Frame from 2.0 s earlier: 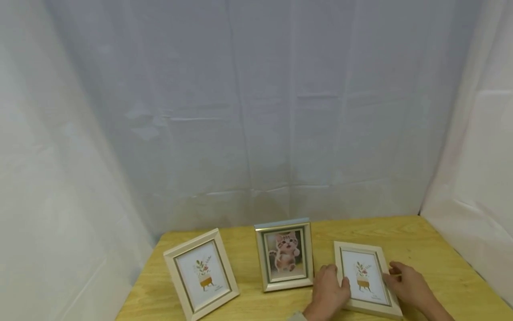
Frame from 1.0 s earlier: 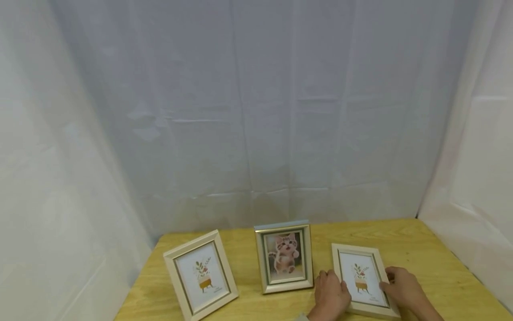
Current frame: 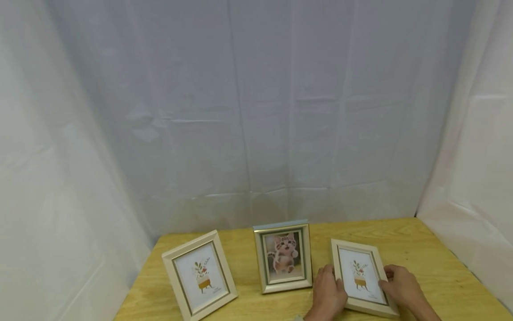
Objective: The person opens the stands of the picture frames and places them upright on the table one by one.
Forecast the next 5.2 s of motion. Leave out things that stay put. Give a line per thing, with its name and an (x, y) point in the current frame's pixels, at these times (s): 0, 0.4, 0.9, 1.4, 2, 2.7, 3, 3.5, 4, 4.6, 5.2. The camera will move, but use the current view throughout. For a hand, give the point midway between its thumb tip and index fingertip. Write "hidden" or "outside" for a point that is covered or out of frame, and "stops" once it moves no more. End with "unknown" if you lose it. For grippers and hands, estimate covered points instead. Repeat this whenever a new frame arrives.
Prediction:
cream picture frame with flower print: (362, 276) (362, 276) (364, 273) (365, 272) (365, 270) (368, 266) (370, 266) (372, 266) (375, 265) stops
left hand: (330, 270) (329, 267) (333, 266) (335, 263) (336, 262) (338, 261) (343, 262) (350, 263) (355, 262) (359, 262) (361, 263)
right hand: (371, 272) (370, 272) (373, 269) (373, 267) (372, 261) (377, 250) (372, 244) (361, 233) (355, 230) stops

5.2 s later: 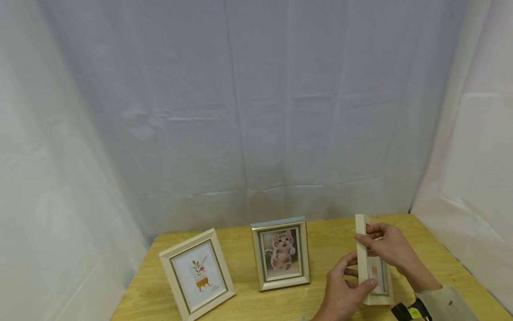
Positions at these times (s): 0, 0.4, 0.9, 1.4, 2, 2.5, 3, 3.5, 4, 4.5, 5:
left hand: (357, 259) (359, 260) (357, 260) (353, 258) (356, 262) (354, 266) (352, 267) (345, 264) (344, 262) stops
right hand: (351, 231) (353, 231) (354, 231) (353, 234) (357, 238) (359, 240) (359, 240) (355, 243) (354, 249) stops

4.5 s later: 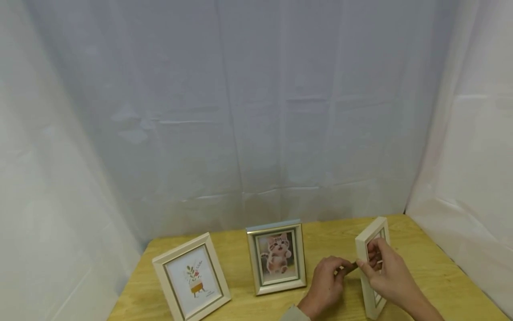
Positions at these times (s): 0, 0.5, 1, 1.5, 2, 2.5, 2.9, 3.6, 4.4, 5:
left hand: (341, 264) (337, 263) (339, 263) (339, 265) (336, 265) (336, 267) (335, 268) (328, 257) (349, 271) (347, 268)
right hand: (351, 253) (348, 254) (348, 253) (346, 254) (342, 255) (341, 256) (342, 256) (381, 231) (381, 250) (380, 254)

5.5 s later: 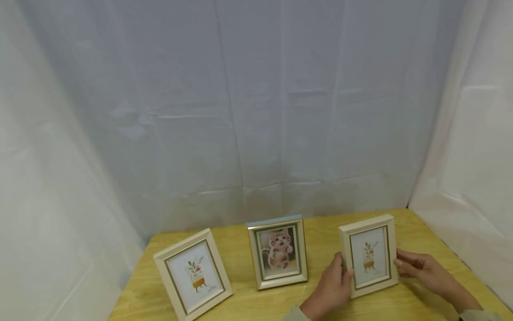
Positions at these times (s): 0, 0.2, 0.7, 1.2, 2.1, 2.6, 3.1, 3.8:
left hand: (341, 259) (340, 256) (335, 250) (331, 247) (329, 245) (329, 243) (327, 238) (325, 218)
right hand: (384, 252) (385, 254) (383, 257) (381, 260) (379, 262) (377, 263) (375, 263) (388, 243)

